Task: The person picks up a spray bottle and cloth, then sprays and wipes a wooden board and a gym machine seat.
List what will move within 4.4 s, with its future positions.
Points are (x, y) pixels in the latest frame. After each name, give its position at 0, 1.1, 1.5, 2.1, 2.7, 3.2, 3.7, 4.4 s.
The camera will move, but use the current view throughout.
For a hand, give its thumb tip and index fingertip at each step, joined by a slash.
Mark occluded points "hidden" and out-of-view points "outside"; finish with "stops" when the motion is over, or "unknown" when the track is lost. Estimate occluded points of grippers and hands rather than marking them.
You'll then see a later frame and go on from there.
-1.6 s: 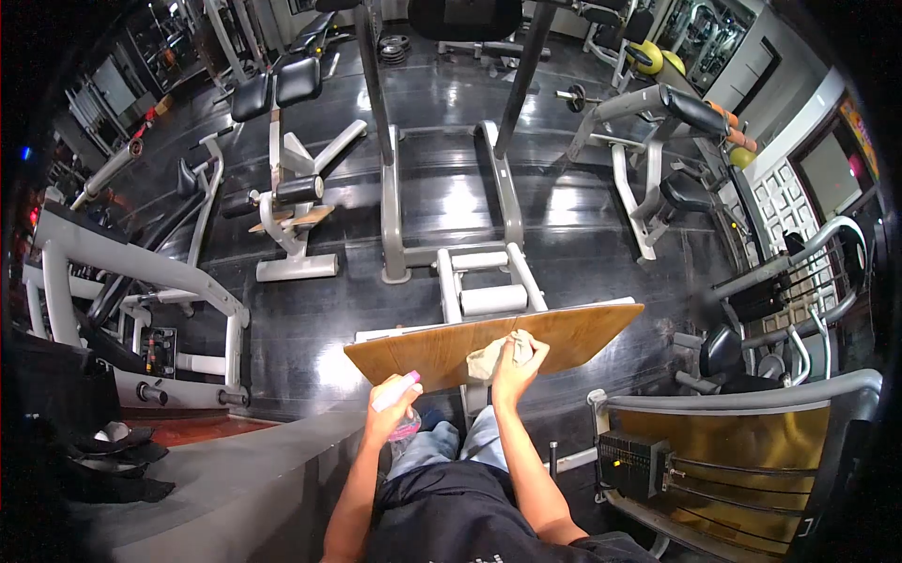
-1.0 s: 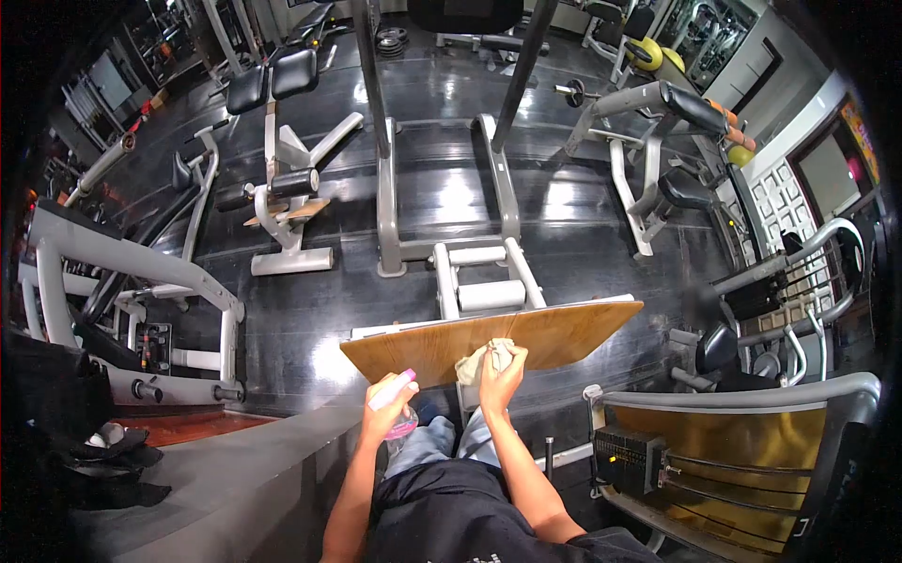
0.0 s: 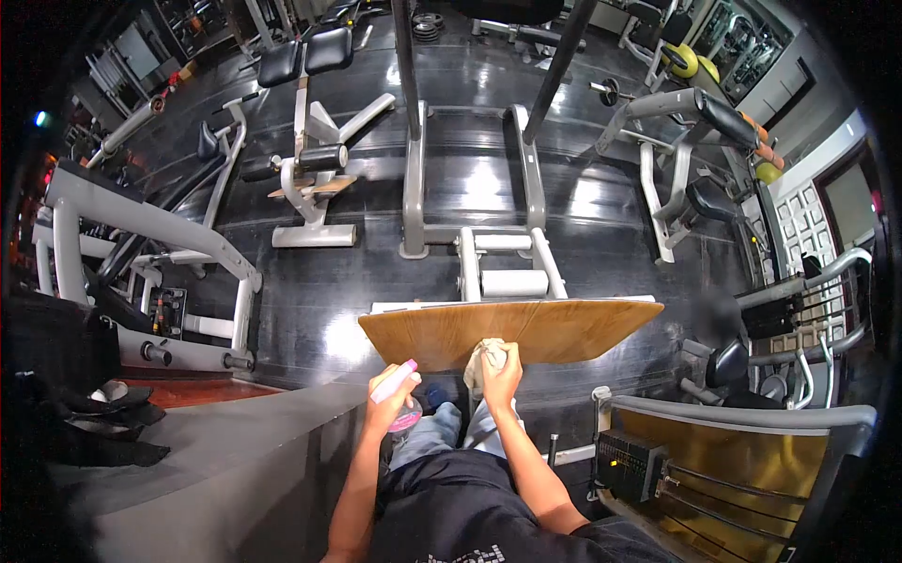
clear spray bottle with pink nozzle: (400, 401) (385, 408) (378, 410) (372, 414) (362, 414) (358, 416) (351, 419) (346, 421)
beige cleaning cloth: (483, 360) (458, 356) (445, 347) (429, 350) (404, 354) (401, 364) (392, 366) (387, 370)
left hand: (417, 373)/(416, 374) (398, 381)/(399, 384) (390, 383)/(391, 387) (382, 385)/(384, 389) (373, 387)/(374, 390) (366, 388)/(367, 391) (358, 392)/(358, 395) (352, 395)/(354, 395)
right hand: (482, 349)/(495, 344) (450, 354)/(460, 345) (440, 341)/(455, 332) (425, 343)/(437, 333) (403, 340)/(414, 332) (400, 352)/(410, 340) (390, 361)/(395, 347) (385, 363)/(389, 350)

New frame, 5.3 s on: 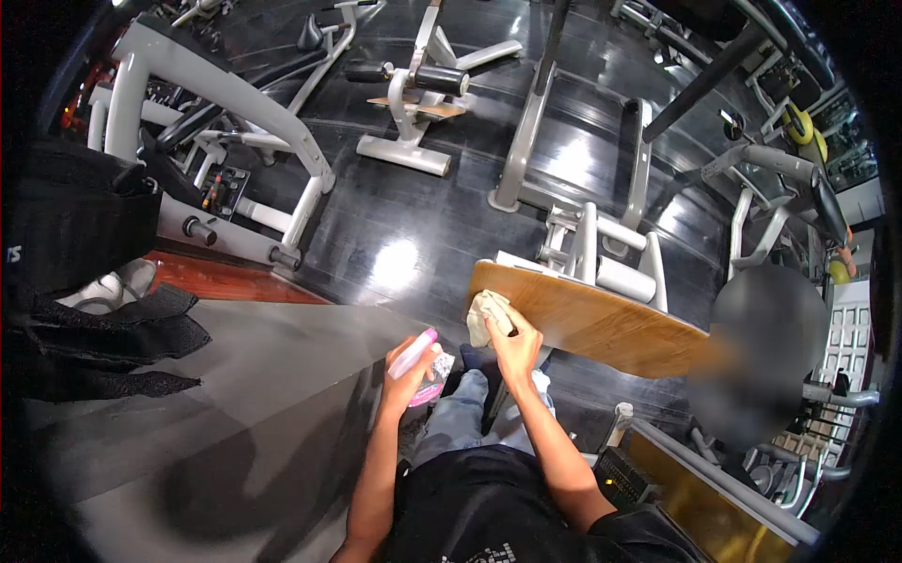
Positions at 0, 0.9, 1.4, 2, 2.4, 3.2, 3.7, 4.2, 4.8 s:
clear spray bottle with pink nozzle: (419, 372) (439, 370) (450, 369) (468, 364) (490, 357) (504, 354) (514, 347) (519, 358) (518, 363)
beige cleaning cloth: (485, 315) (502, 327) (521, 329) (537, 329) (551, 345) (579, 340) (571, 350) (582, 353) (588, 356)
left hand: (437, 345)/(435, 348) (460, 347)/(457, 350) (473, 345)/(470, 347) (492, 343)/(488, 347) (516, 339)/(513, 343) (533, 341)/(527, 342) (544, 334)/(537, 335) (548, 346)/(541, 347) (546, 351)/(541, 351)
right hand: (489, 313)/(498, 297) (503, 327)/(511, 311) (525, 328)/(533, 311) (537, 331)/(547, 313) (552, 343)/(562, 328) (577, 337)/(590, 327) (572, 344)/(583, 339) (582, 347)/(594, 348) (599, 351)/(608, 352)

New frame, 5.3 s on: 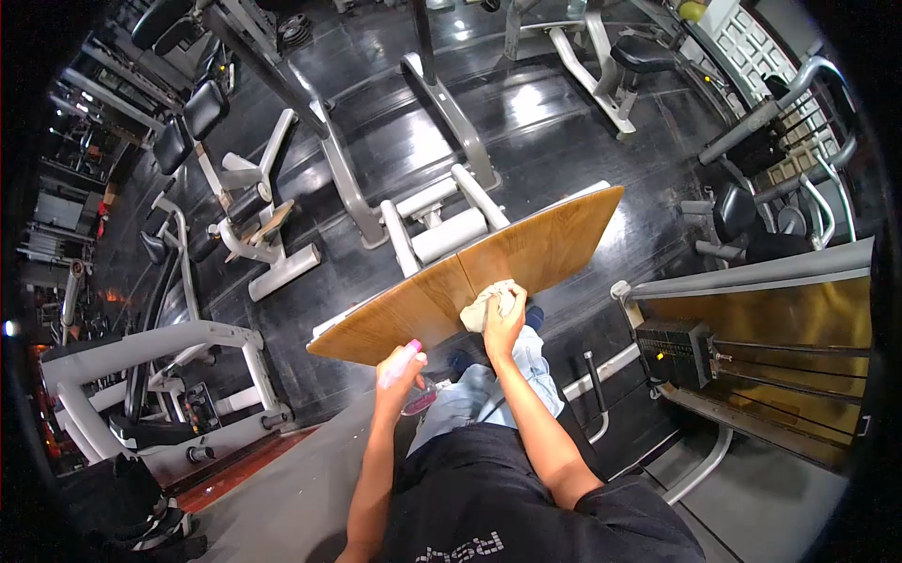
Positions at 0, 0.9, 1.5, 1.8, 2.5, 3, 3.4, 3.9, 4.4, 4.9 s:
clear spray bottle with pink nozzle: (410, 383) (459, 358) (500, 355) (515, 358) (528, 352) (531, 346) (538, 343) (538, 351) (525, 369) (503, 386)
beige cleaning cloth: (486, 305) (527, 282) (552, 276) (547, 276) (563, 274) (580, 259) (571, 275) (560, 284) (549, 286) (528, 293)
left hand: (421, 357)/(423, 355) (465, 327)/(463, 322) (500, 319)/(499, 324) (513, 325)/(513, 328) (528, 317)/(520, 315) (534, 312)/(526, 310) (544, 308)/(535, 309) (539, 317)/(536, 325) (527, 338)/(524, 342) (492, 352)/(499, 359)
right hand: (494, 293)/(505, 284) (544, 261)/(549, 260) (554, 260)/(566, 256) (556, 259)/(566, 254) (575, 253)/(583, 250) (590, 244)/(599, 239) (586, 253)/(588, 256) (570, 265)/(572, 267) (546, 274)/(562, 267) (532, 280)/(545, 272)

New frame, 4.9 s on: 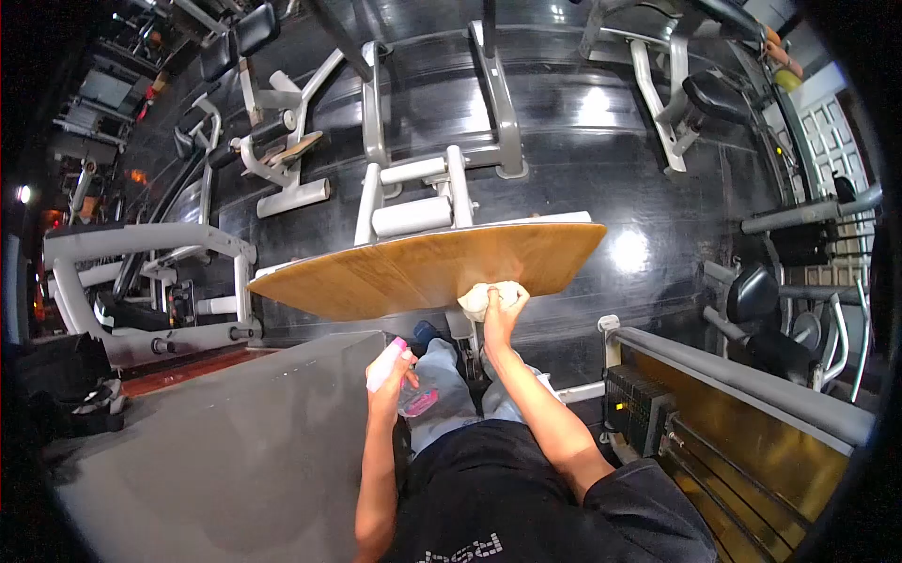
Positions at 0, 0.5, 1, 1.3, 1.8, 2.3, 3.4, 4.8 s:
clear spray bottle with pink nozzle: (404, 383) (390, 391) (371, 386) (360, 396) (314, 385) (302, 379) (301, 384) (291, 395)
beige cleaning cloth: (485, 298) (454, 302) (440, 310) (428, 312) (434, 309) (415, 316) (364, 320) (315, 328)
left hand: (405, 347)/(413, 356) (389, 360)/(397, 365) (367, 357)/(374, 360) (352, 371)/(361, 369) (315, 360)/(321, 358) (311, 357)/(314, 359) (310, 364)/(313, 369) (294, 375)/(299, 377)
right hand: (492, 287)/(511, 283) (469, 284)/(484, 283) (444, 292)/(464, 288) (436, 293)/(458, 289) (433, 297)/(459, 291) (418, 306)/(434, 302) (363, 313)/(374, 308) (317, 317)/(325, 309)

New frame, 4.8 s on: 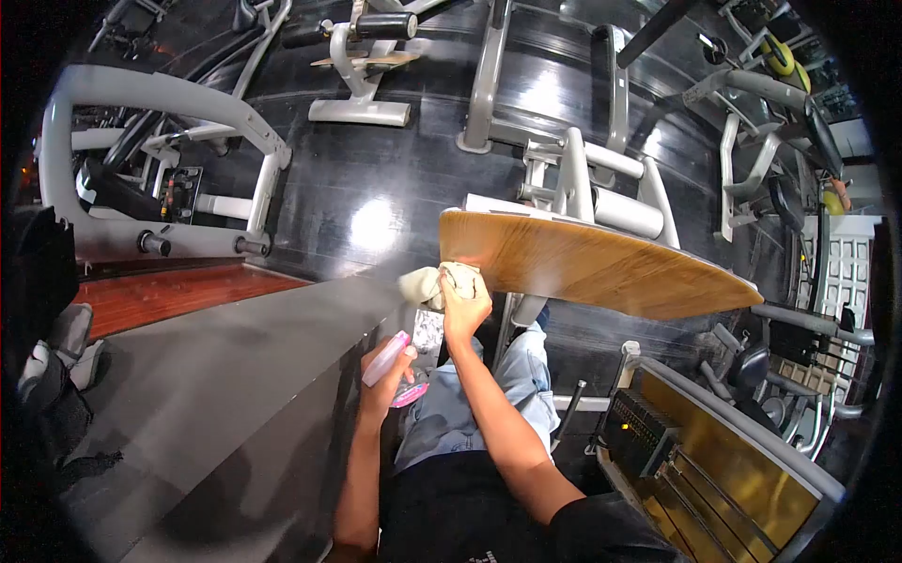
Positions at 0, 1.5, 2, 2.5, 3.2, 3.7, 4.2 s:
clear spray bottle with pink nozzle: (396, 374) (413, 370) (418, 369) (428, 369) (438, 363) (444, 361) (469, 356)
beige cleaning cloth: (434, 284) (485, 290) (498, 300) (507, 303) (536, 307) (555, 306) (572, 306)
left hand: (411, 347)/(412, 350) (433, 345)/(430, 350) (437, 346)/(435, 347) (447, 348)/(446, 349) (462, 343)/(456, 346) (467, 338)/(464, 338) (493, 335)/(488, 339)
right hand: (443, 272)/(456, 265) (483, 294)/(489, 280) (494, 298)/(498, 286) (507, 299)/(515, 288) (533, 306)/(538, 293) (576, 299)/(584, 300) (604, 301)/(604, 300)

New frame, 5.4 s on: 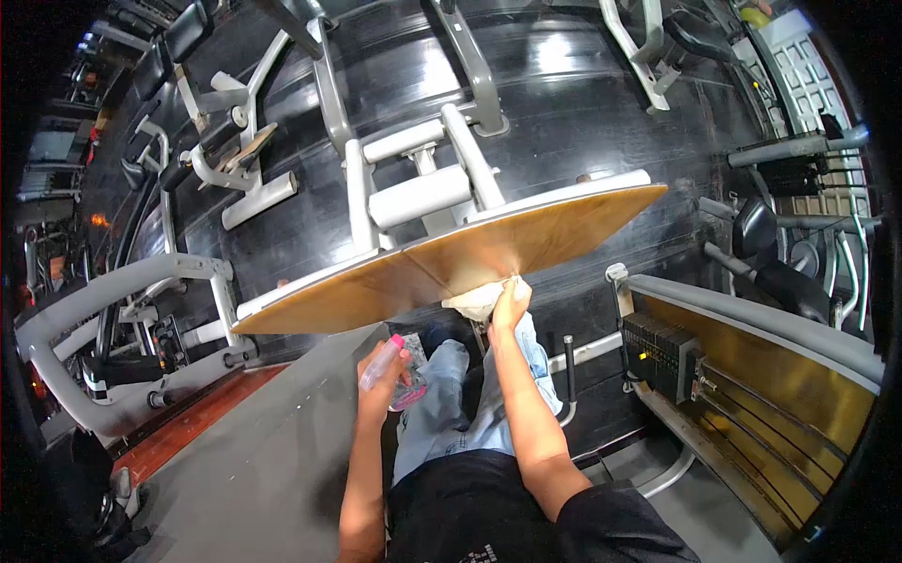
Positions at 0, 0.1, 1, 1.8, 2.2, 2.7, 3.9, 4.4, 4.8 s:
clear spray bottle with pink nozzle: (393, 377) (402, 373) (454, 371) (478, 350) (491, 339) (490, 342) (656, 430) (724, 435) (716, 469)
beige cleaning cloth: (481, 298) (497, 291) (517, 286) (558, 272) (550, 277) (612, 245) (662, 477) (687, 478) (659, 513)
left hand: (406, 348)/(405, 355) (414, 345)/(413, 352) (462, 341)/(463, 346) (487, 319)/(488, 324) (500, 309)/(502, 316) (508, 310)/(501, 321) (681, 445)/(672, 436) (727, 453)/(723, 447) (716, 485)/(713, 481)
right hand: (508, 278)/(515, 277) (518, 273)/(525, 271) (543, 262)/(545, 262) (578, 253)/(580, 250) (576, 255)/(577, 253) (630, 223)/(630, 216) (685, 502)/(695, 470) (695, 497)/(705, 482) (662, 529)/(671, 519)

